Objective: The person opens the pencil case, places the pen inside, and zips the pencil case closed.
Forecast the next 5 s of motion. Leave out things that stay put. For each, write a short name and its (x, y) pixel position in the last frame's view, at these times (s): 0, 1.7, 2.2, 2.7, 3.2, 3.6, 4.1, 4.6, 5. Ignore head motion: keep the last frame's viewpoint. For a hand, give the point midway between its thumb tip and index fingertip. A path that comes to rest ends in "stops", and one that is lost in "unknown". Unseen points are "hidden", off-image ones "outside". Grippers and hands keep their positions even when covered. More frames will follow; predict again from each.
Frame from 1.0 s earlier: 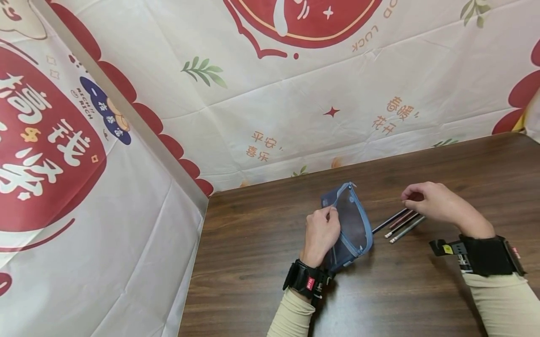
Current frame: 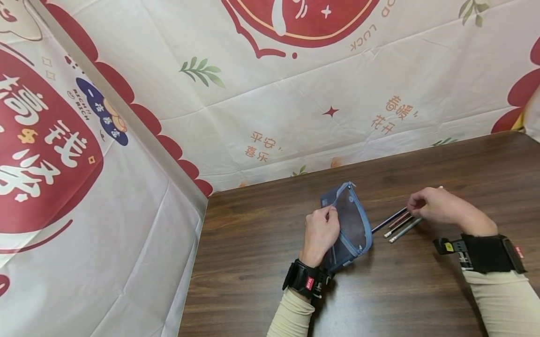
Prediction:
light green pencil: (410, 227) hidden hidden (418, 218) (417, 209) (416, 206) (417, 205) (415, 201) (414, 198)

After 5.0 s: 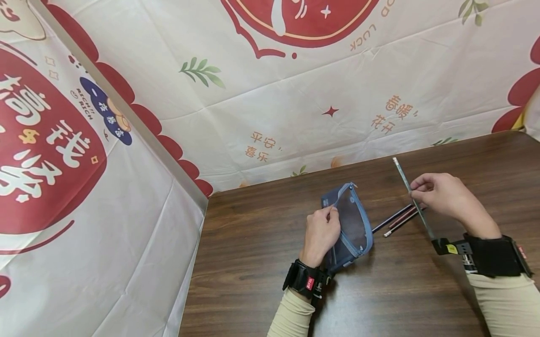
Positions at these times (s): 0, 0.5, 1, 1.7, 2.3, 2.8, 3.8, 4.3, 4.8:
light green pencil: (413, 198) (412, 194) (412, 188) (406, 186) (400, 184) (392, 186) (377, 192) (370, 197) (366, 201)
right hand: (419, 192) (418, 187) (421, 181) (417, 180) (410, 179) (403, 180) (387, 187) (379, 192) (376, 197)

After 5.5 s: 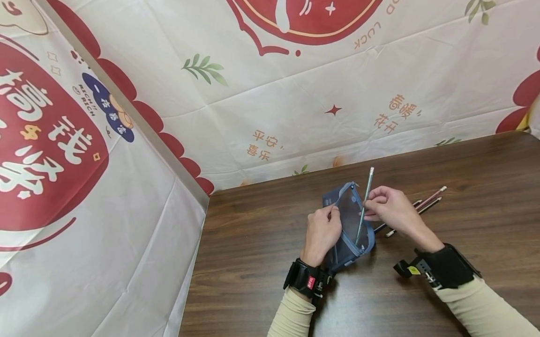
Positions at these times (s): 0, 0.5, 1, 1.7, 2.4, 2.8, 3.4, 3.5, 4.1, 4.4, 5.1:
light green pencil: (364, 206) (360, 209) (357, 212) (354, 214) (351, 216) (350, 217) hidden hidden hidden hidden hidden
right hand: (375, 201) (370, 205) (367, 209) (364, 212) (362, 214) (360, 215) (359, 214) (359, 214) (360, 214) (362, 214) (373, 207)

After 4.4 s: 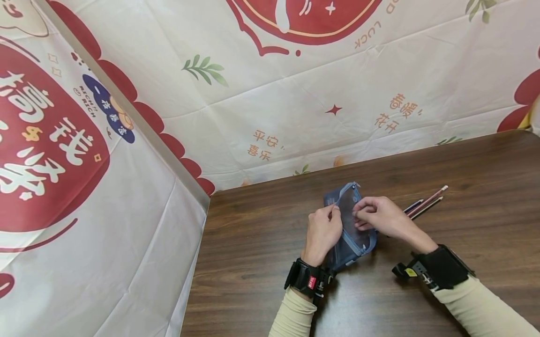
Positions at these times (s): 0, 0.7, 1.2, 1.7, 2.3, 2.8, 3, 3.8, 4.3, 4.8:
dark blue striped pencil: (411, 207) (411, 207) (411, 207) (411, 207) (411, 207) (411, 207) (411, 207) (397, 216) (397, 218) (400, 212)
right hand: (363, 213) (374, 206) (388, 198) (400, 194) (411, 197) (406, 208) (406, 211) (407, 219) (407, 220) (410, 212)

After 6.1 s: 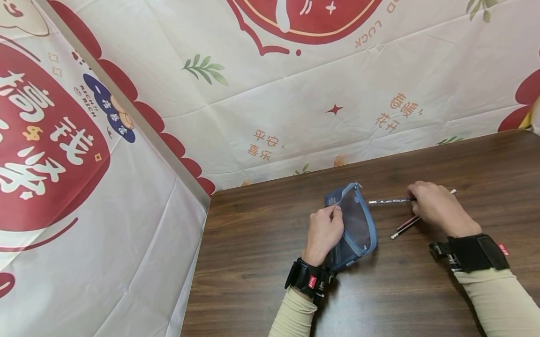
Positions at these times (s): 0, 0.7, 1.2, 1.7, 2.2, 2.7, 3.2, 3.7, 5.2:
dark blue striped pencil: (407, 200) (407, 192) (403, 190) (400, 190) (400, 186) (397, 182) (396, 182) (395, 182) (381, 188)
right hand: (422, 201) (416, 192) (412, 190) (408, 191) (408, 189) (407, 186) (405, 185) (404, 183) (390, 187)

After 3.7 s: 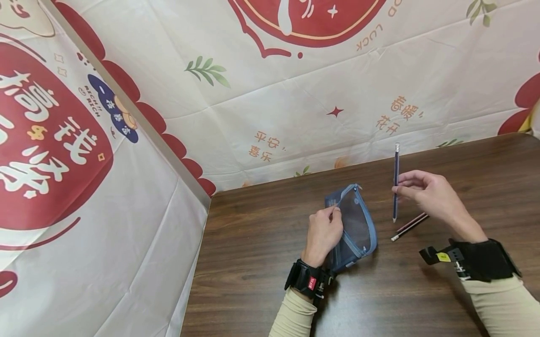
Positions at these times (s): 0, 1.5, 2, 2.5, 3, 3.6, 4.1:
dark blue striped pencil: (396, 183) (382, 190) (380, 192) (376, 195) (372, 198) (365, 205) (359, 211)
right hand: (405, 185) (390, 189) (388, 191) (384, 194) (380, 197) (375, 203) (369, 208)

